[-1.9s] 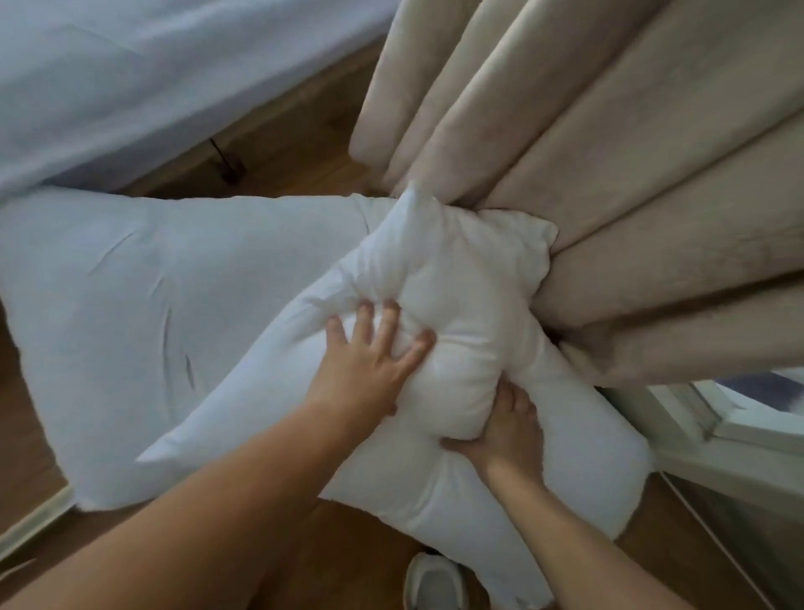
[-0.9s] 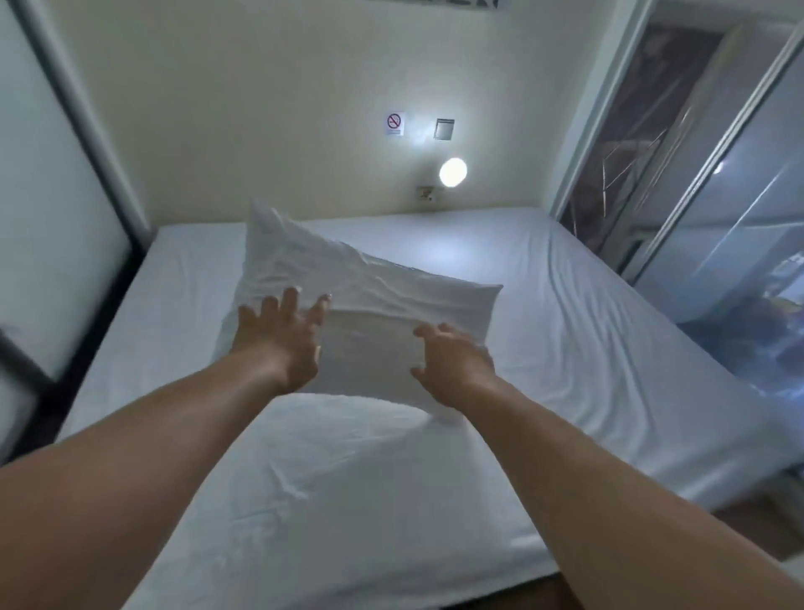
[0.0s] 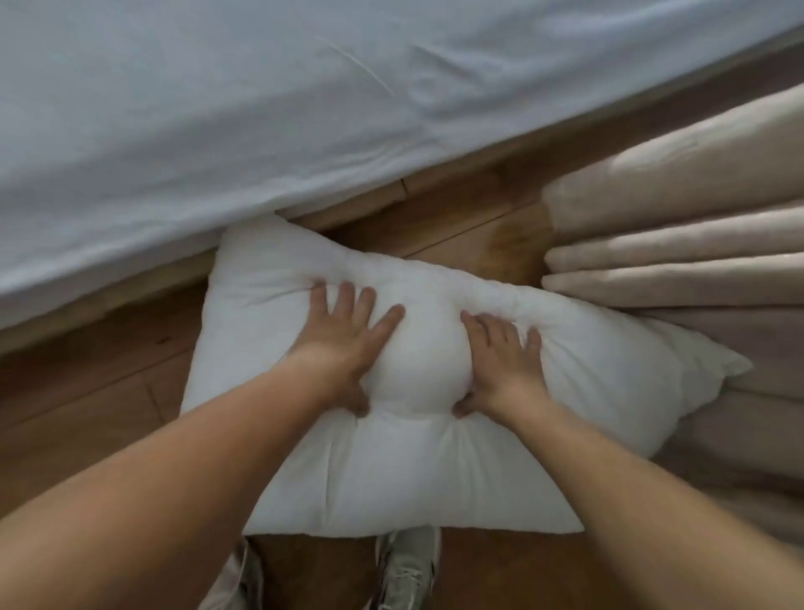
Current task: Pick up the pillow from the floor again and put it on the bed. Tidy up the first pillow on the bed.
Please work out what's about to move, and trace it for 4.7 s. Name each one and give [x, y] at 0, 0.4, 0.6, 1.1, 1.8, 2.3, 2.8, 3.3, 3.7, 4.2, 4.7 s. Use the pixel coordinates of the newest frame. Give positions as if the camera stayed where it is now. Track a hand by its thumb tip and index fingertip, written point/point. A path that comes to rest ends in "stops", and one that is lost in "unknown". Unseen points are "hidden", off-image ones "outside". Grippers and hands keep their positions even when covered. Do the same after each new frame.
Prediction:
white pillow: [427, 396] [405, 437] [334, 237] outside outside outside hidden hidden hidden outside hidden
left hand: [363, 407]/[397, 303] [260, 462]/[270, 421] unknown
right hand: [455, 411]/[468, 318] [523, 456]/[509, 448] unknown

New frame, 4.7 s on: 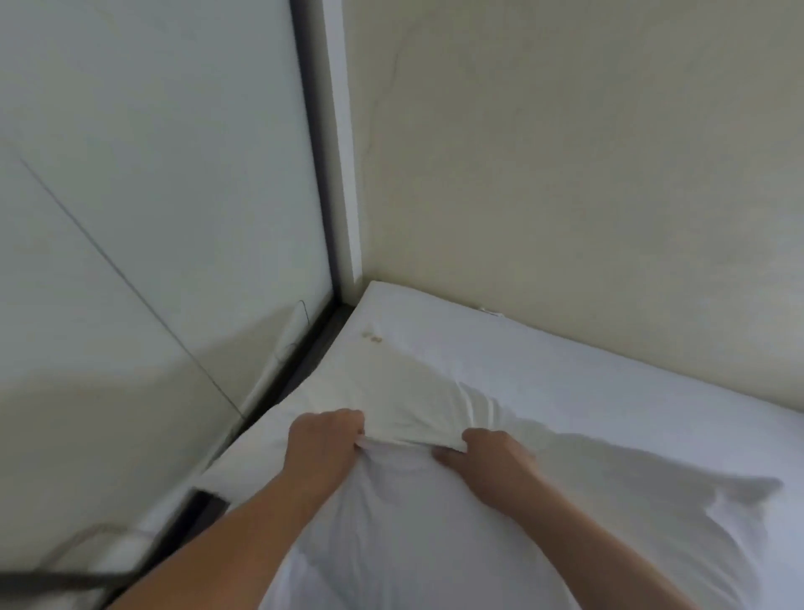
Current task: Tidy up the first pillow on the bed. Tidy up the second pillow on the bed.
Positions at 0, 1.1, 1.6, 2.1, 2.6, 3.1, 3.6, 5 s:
white pillow: [452, 503] [411, 364] [403, 366] [414, 373] [418, 380] [411, 401] [406, 438] [406, 438]
left hand: [345, 457]/[349, 451] [365, 366]/[356, 342] [401, 384]/[375, 347] [388, 354]/[379, 363] [420, 364]/[417, 339] [354, 445]/[344, 416] [336, 485]/[331, 449] outside
right hand: [434, 446]/[460, 453] [455, 371]/[467, 360] [404, 367]/[434, 341] [441, 347]/[440, 348] [430, 361]/[441, 339] [457, 422]/[484, 410] [417, 512]/[453, 491] outside

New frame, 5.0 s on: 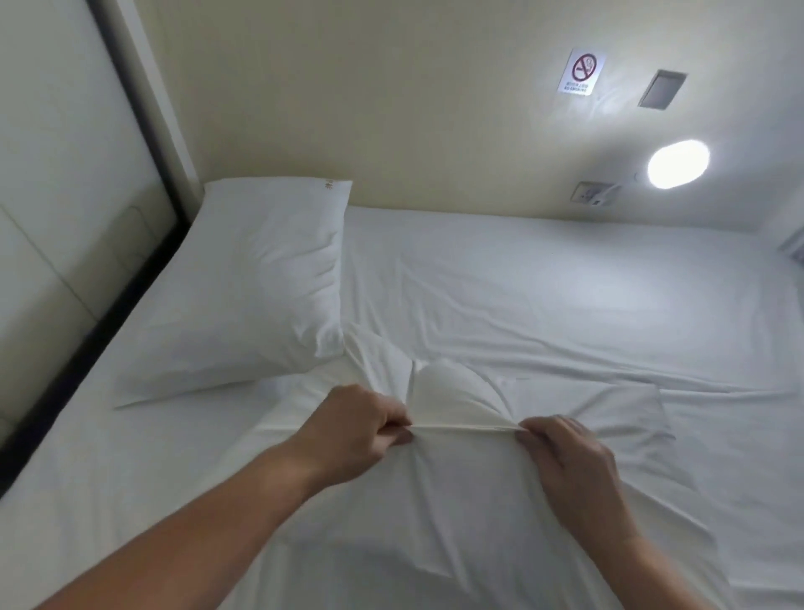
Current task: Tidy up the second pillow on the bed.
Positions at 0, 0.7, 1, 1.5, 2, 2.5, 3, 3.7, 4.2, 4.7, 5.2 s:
white pillow: [459, 472] outside outside outside outside outside [122, 592] [266, 488] stops
white pillow: [251, 287] [251, 287] [251, 287] [251, 287] [251, 287] [251, 287] [251, 287] [251, 287] [257, 279] [243, 273] [230, 277]
left hand: [415, 430]/[413, 423] outside/[402, 560] outside outside outside outside outside outside/[7, 541] [222, 360]/[209, 369] [172, 321]/[166, 344] [191, 312]/[174, 296]
right hand: [521, 432]/[521, 432] outside outside [62, 560]/[124, 541] [196, 592]/[274, 565] outside/[315, 594] [234, 553]/[287, 509] [234, 461]/[298, 425] [272, 383]/[273, 316] [251, 325]/[259, 327] [202, 331]/[209, 297]

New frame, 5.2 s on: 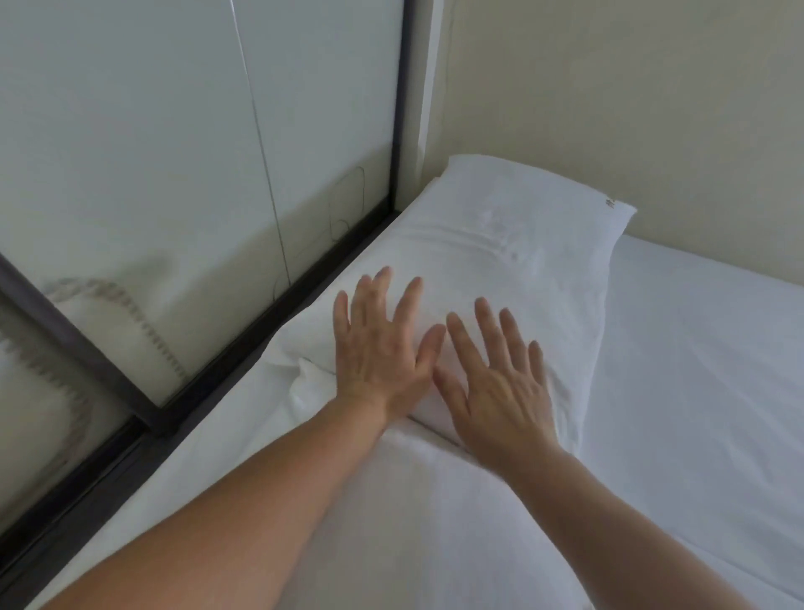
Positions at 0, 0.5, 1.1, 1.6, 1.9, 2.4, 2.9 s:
white pillow: [408, 541] [394, 609] outside outside hidden hidden hidden
white pillow: [477, 289] [474, 308] stops
left hand: [429, 332]/[407, 297] [294, 492]/[271, 441] outside outside unknown
right hand: [442, 371]/[460, 318] [573, 520]/[608, 484] outside outside outside outside unknown

